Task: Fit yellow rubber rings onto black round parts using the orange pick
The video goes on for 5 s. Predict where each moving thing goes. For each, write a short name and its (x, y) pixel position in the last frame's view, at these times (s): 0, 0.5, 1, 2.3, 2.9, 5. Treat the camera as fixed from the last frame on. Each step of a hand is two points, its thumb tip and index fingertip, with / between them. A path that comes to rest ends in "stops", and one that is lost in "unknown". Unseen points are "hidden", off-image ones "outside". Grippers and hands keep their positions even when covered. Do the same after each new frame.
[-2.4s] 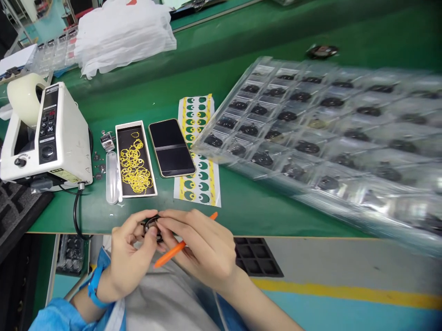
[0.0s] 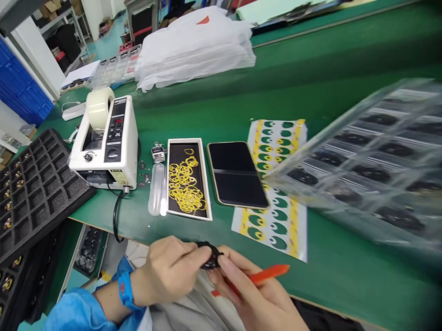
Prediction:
orange pick: (256, 278) (271, 283) (289, 289) (289, 261) (281, 256) hidden
black round part: (208, 256) (211, 253) (214, 250) (202, 249) (202, 246) hidden
left hand: (194, 260)/(220, 253) (91, 183)/(108, 186) (116, 181)/(120, 197) (233, 254)/(223, 272) (225, 248)/(215, 263) (22, 229)/(21, 228)

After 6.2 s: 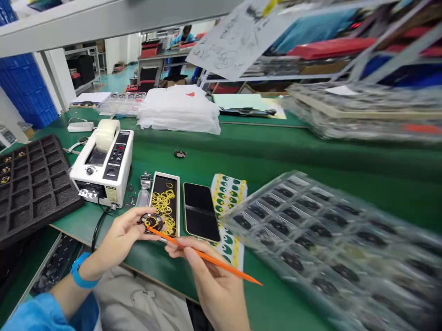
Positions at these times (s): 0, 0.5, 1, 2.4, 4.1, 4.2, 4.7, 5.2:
orange pick: (204, 256) (201, 294) (224, 289) (266, 311) (185, 212) (181, 220) outside outside
black round part: (152, 222) (160, 226) (170, 226) (166, 246) (134, 219) (130, 218) (164, 181) (171, 190)
left hand: (150, 225)/(156, 210) (156, 226)/(166, 212) (173, 233)/(169, 212) (184, 250)/(170, 237) (137, 223)/(129, 208) (135, 221)/(127, 207) (172, 186)/(164, 172) (180, 199)/(175, 180)
right hand: (183, 248)/(173, 242) (192, 282)/(171, 273) (194, 263)/(196, 252) (250, 296)/(215, 270) (186, 214)/(180, 216) (185, 224)/(174, 219) outside (418, 260)/outside

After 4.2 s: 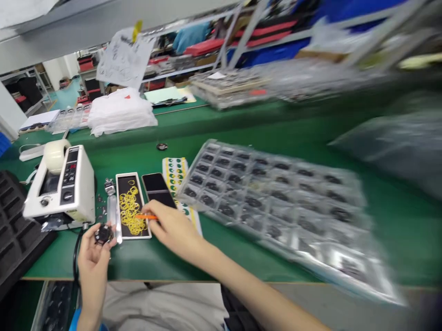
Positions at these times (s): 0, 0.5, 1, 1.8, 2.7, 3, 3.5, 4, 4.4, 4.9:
orange pick: (146, 217) (359, 204) (314, 181) (171, 191) (166, 198) (156, 207) (161, 197) (173, 230) (165, 216) (165, 219)
black round part: (104, 234) (117, 191) (127, 194) (139, 201) (146, 202) (142, 203) (144, 204) (139, 207) (144, 207) (144, 210)
left hand: (108, 236)/(99, 225) (124, 193)/(115, 182) (136, 200)/(128, 185) (140, 204)/(140, 188) (152, 205)/(149, 192) (149, 200)/(144, 198) (149, 200)/(144, 199) (145, 206)/(138, 209) (153, 202)/(145, 201) (151, 211)/(147, 203)
right hand: (151, 219)/(141, 218) (347, 192)/(383, 211) (280, 184)/(300, 192) (150, 194)/(152, 203) (150, 197)/(151, 206) (150, 202)/(148, 207) (147, 200)/(153, 208) (155, 213)/(149, 214) (152, 202)/(147, 202) (158, 204)/(147, 206)

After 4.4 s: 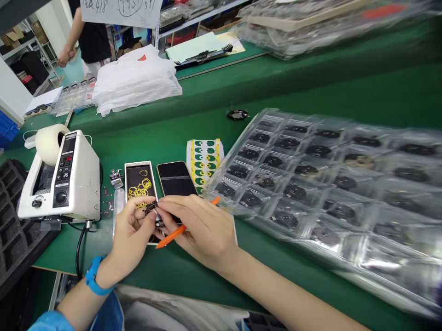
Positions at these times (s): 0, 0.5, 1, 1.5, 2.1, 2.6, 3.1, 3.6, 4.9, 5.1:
orange pick: (182, 229) (181, 232) (177, 224) (185, 238) (186, 224) (184, 216) (187, 216) (183, 218) (188, 211) (187, 210)
black round part: (153, 213) (154, 216) (151, 210) (146, 216) (148, 210) (149, 207) (160, 202) (160, 196) (162, 217) (163, 217)
left hand: (165, 211)/(155, 203) (162, 217)/(158, 206) (157, 209)/(147, 206) (155, 218)/(145, 217) (158, 210)/(152, 214) (150, 204)/(143, 214) (158, 221)/(162, 208) (51, 229)/(63, 237) (156, 216)/(151, 235) (156, 217)/(151, 235)
right hand: (164, 207)/(157, 207) (173, 209)/(157, 213) (159, 208)/(157, 206) (160, 215)/(158, 223) (160, 209)/(172, 227) (155, 208)/(175, 230) (158, 204)/(166, 216) (157, 216)/(169, 222) (172, 216)/(179, 229) (171, 215)/(175, 229)

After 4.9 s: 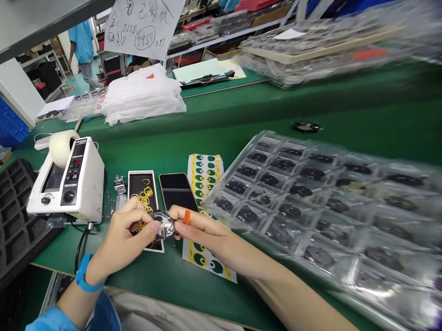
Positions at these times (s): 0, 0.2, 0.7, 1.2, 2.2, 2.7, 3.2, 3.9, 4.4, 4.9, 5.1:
orange pick: (187, 217) (186, 217) (181, 217) (181, 224) hidden hidden (194, 178) (206, 221) (212, 221) (201, 236) (214, 225)
black round part: (162, 224) (162, 224) (160, 219) (159, 237) hidden hidden (151, 145) stops
black round part: hidden hidden hidden hidden hidden outside (20, 225) (145, 199) (145, 199) (144, 198) (150, 202)
left hand: (157, 220)/(152, 238) (157, 221)/(151, 238) (152, 216)/(147, 232) (165, 223)/(169, 222) (13, 273)/(28, 262) outside (10, 231)/(9, 232) (145, 200)/(145, 183) (141, 203)/(143, 185) (142, 199)/(140, 183) (152, 205)/(148, 186)

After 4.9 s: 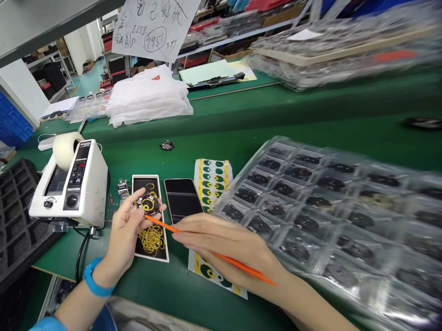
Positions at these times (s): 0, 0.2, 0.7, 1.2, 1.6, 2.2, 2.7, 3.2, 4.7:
orange pick: (211, 250) (226, 239) (196, 253) (251, 230) (188, 257) (193, 235) (172, 231) (367, 175) hidden
black round part: (148, 204) (155, 209) (156, 211) (153, 222) (158, 225) (166, 232) (121, 195) (126, 198) (148, 210)
left hand: (147, 206)/(145, 188) (157, 213)/(152, 192) (158, 213)/(155, 195) (168, 222)/(157, 212) (168, 224)/(163, 214) (168, 235)/(174, 213) (131, 202)/(120, 187) (134, 202)/(123, 190) (152, 218)/(149, 197)
right hand: (189, 239)/(170, 241) (193, 227)/(180, 227) (186, 241)/(162, 234) (232, 218)/(205, 212) (181, 230)/(170, 231) (179, 225)/(179, 237) (171, 227)/(163, 234) (355, 179)/(330, 170) unknown

